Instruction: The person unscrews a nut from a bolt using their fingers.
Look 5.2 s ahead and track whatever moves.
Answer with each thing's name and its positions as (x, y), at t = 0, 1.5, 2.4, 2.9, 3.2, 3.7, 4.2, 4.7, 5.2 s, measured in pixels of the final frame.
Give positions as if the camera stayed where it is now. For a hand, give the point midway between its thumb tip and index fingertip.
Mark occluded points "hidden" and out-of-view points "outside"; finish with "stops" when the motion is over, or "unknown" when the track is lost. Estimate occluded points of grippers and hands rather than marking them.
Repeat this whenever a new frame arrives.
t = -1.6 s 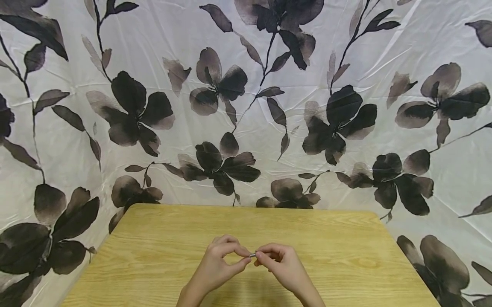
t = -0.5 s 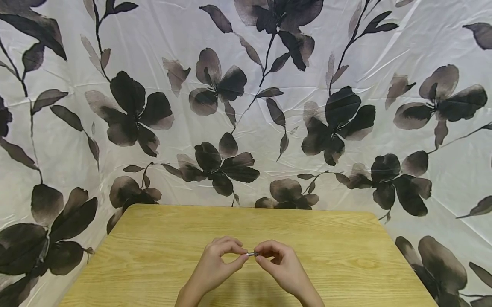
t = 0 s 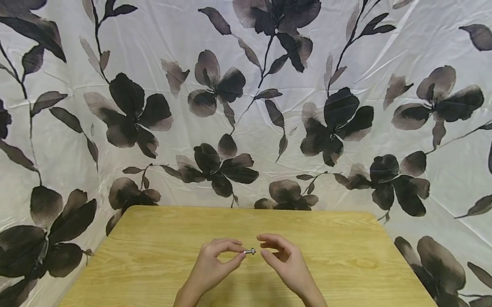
right hand: (253, 241) (249, 252) (251, 249) (249, 251) (250, 252) (252, 245) (250, 250) (250, 251) (255, 240)

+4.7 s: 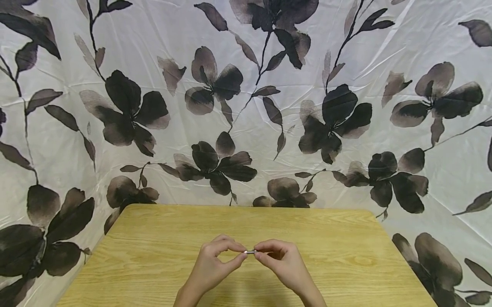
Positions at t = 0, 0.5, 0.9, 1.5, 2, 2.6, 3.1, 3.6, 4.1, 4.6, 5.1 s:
right hand: (247, 250) (253, 238) (252, 242) (248, 247) (248, 250) (253, 241) (249, 246) (249, 248) (252, 241) (250, 248) (249, 249)

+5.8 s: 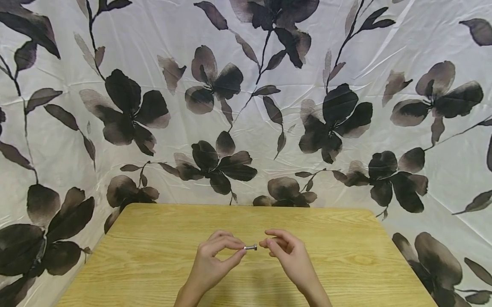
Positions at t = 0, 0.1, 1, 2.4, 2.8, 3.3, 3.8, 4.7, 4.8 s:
right hand: (258, 234) (255, 237) (250, 248) stops

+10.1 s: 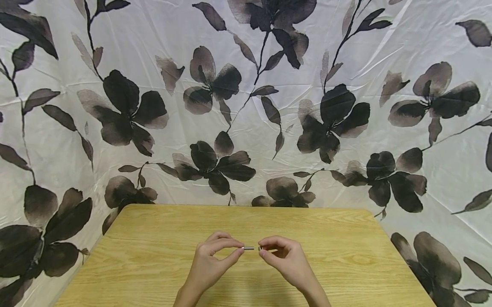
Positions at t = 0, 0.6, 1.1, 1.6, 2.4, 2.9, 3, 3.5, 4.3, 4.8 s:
small silver bolt: (248, 248) (245, 247) (244, 249) (245, 252) (245, 259) (245, 263) (245, 264) (244, 269) stops
small silver hex nut: (260, 248) (260, 248) (260, 250) (260, 252) (260, 257) (259, 262) (258, 263) (257, 268) stops
left hand: (236, 246) (234, 246) (234, 248) (234, 250) (236, 257) (236, 261) (236, 262) (235, 268) stops
right hand: (252, 247) (253, 247) (252, 250) (251, 252) (252, 257) (250, 261) (250, 262) (248, 268) stops

